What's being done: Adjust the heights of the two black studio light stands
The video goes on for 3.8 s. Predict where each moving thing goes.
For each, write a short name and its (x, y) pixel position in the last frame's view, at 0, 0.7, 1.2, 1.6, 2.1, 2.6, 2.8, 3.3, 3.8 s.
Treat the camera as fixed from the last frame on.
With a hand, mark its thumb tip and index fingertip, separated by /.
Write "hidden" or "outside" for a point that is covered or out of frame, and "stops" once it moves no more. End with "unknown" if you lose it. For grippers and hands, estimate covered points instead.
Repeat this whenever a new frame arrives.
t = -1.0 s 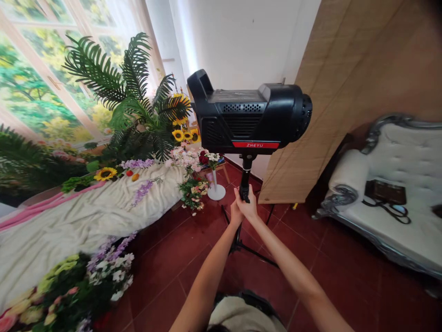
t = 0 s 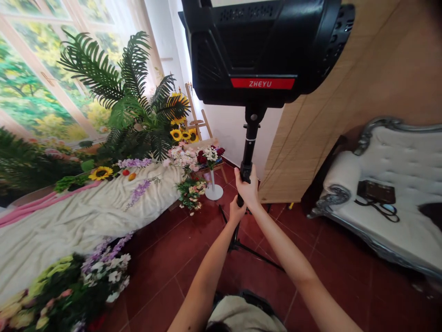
black ZHEYU studio light on stand: (262, 51) (252, 50) (250, 51) stops
right hand: (238, 170)/(243, 168) (257, 225)/(254, 224) (255, 213)/(251, 207) (254, 208)/(253, 217) (252, 208)/(254, 215) (254, 207)/(256, 217) (253, 205)/(254, 217) (253, 206)/(252, 214) (252, 207)/(249, 211)

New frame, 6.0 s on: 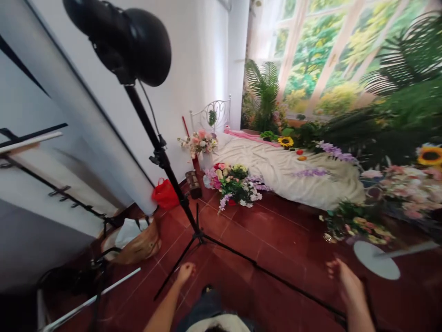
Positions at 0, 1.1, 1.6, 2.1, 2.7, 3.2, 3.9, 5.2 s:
black dome reflector lamp on stand: (128, 44) (157, 44) (156, 44) (161, 52) (155, 51) (156, 52) (151, 49) (144, 46)
left hand: (198, 263)/(195, 267) (182, 193)/(182, 195) stops

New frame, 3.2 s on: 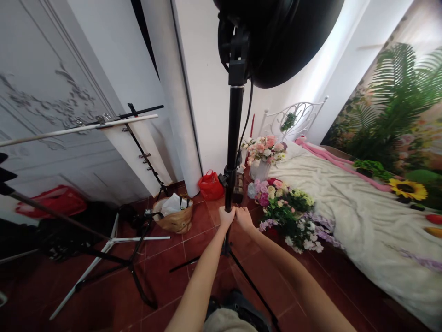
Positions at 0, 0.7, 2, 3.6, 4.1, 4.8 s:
black dome reflector lamp on stand: (276, 30) (272, 25) (274, 18) (265, 116) (262, 132) (263, 133)
right hand: (235, 214)/(234, 212) (237, 216)/(236, 211) (222, 185)/(229, 179) (225, 211)/(229, 202) (226, 213)/(230, 206) (233, 220)/(235, 208)

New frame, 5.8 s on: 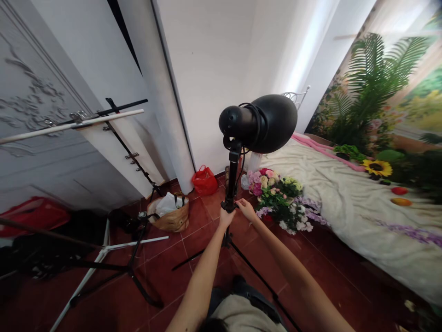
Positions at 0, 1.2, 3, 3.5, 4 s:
black dome reflector lamp on stand: (259, 124) (253, 122) (258, 122) (236, 112) hidden
left hand: (236, 210)/(235, 206) (238, 209)/(235, 207) (234, 216)/(230, 209) (236, 213)/(229, 209) outside
right hand: (237, 202)/(236, 203) (237, 198)/(237, 199) (243, 244)/(240, 253) (292, 310)/(286, 319) unknown

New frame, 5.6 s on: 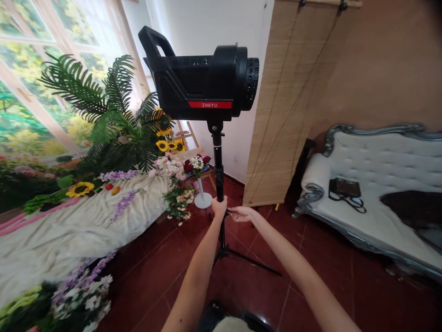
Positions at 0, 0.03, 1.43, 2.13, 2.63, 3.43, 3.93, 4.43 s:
black ZHEYU studio light on stand: (205, 86) (205, 85) (211, 85) (218, 104) (217, 135) (213, 139) stops
left hand: (225, 196)/(225, 200) (225, 196)/(225, 200) (226, 197)/(224, 200) (228, 206)/(224, 204) (227, 208)/(225, 204) (227, 206)/(225, 204) stops

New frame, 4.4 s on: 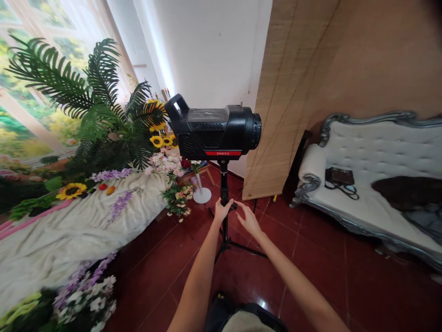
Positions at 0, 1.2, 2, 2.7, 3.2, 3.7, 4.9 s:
left hand: (232, 201)/(230, 201) (232, 200)/(229, 202) (233, 200)/(230, 202) (232, 215)/(226, 211) outside outside unknown
right hand: (238, 213)/(235, 203) (234, 202)/(237, 210) (237, 205)/(237, 209) (239, 206)/(240, 212) (240, 212)/(241, 215) (192, 330)/(196, 323) unknown

